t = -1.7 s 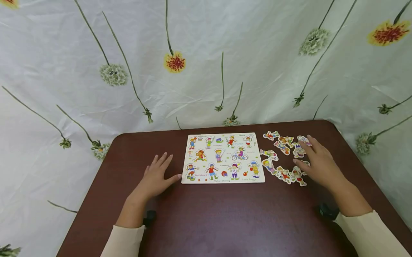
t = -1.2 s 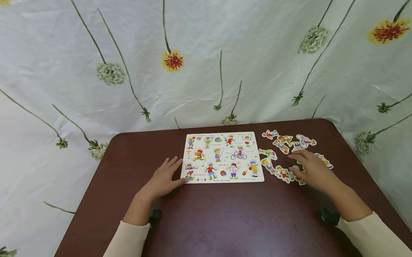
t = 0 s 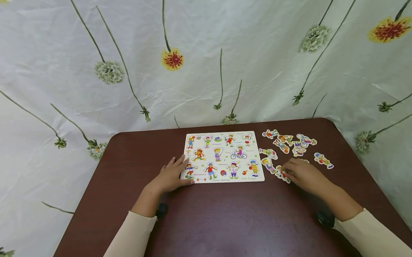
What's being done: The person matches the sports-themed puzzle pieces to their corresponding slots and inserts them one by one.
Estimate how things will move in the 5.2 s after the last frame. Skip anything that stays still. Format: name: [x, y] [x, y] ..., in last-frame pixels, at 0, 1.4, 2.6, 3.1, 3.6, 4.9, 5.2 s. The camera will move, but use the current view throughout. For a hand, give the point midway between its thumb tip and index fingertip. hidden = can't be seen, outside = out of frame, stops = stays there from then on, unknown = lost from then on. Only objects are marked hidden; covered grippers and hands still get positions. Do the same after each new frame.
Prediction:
soccer player puzzle piece: [282, 173] [274, 166] [254, 157] [247, 155] [242, 150] [238, 149] [238, 149]
right hand: [274, 173] [266, 164] [249, 155] [240, 152] [234, 147] [230, 148] [230, 148]

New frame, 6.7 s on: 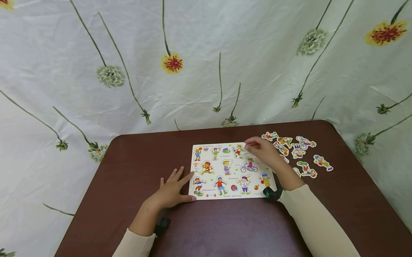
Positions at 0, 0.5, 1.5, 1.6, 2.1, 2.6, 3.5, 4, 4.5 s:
right hand: [237, 145] [246, 144] [265, 150] [266, 151] [268, 155] [268, 157] [268, 155] [267, 154] [265, 153]

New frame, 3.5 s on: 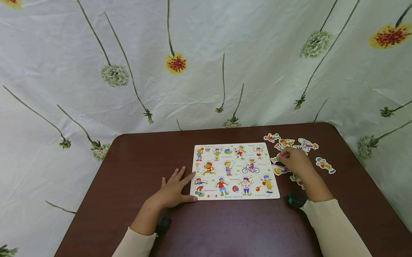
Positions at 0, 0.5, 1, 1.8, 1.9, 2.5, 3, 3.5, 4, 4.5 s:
green-shirted volleyball player puzzle piece: [277, 159] [277, 158] [276, 157] [266, 156] [264, 157] [251, 160] [239, 158] [230, 156] [223, 154] [219, 154]
right hand: [270, 157] [269, 155] [267, 154] [257, 155] [255, 156] [242, 158] [230, 155] [220, 153] [214, 152] [210, 153]

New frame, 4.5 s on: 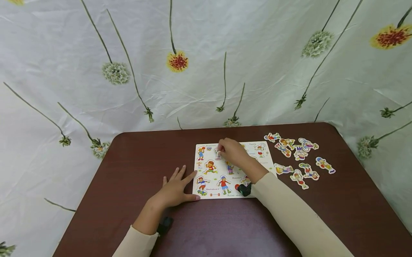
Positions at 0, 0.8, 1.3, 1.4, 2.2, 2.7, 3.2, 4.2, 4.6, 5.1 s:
right hand: [211, 152] [209, 152] [209, 152] [209, 152] [211, 146] [218, 144] [227, 147] [255, 158] [266, 164] [272, 170]

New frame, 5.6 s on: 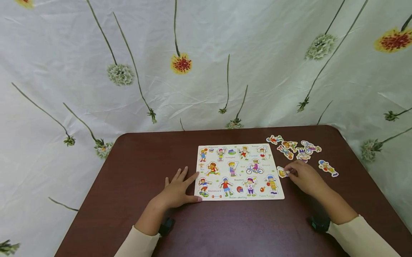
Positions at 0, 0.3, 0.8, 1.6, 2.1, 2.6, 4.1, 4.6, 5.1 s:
blond purple-shirted athlete puzzle piece: [284, 172] [284, 172] [284, 170] [269, 166] [252, 165] [242, 167] [232, 168] stops
right hand: [278, 173] [278, 173] [277, 171] [260, 168] [245, 168] [233, 169] [223, 169] [223, 169] [223, 164]

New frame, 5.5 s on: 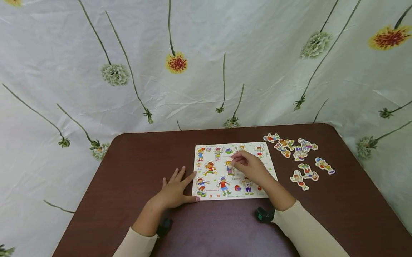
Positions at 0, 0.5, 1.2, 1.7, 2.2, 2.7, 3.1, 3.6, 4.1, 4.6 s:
tennis player puzzle piece with red shorts: [299, 179] [299, 179] [299, 179] [299, 179] [299, 179] [297, 180] [298, 180] [294, 178] [287, 171] [279, 165]
right hand: [223, 160] [234, 160] [258, 162] [275, 172] [287, 179] [287, 183] [287, 183] [283, 179] [277, 173] [270, 166]

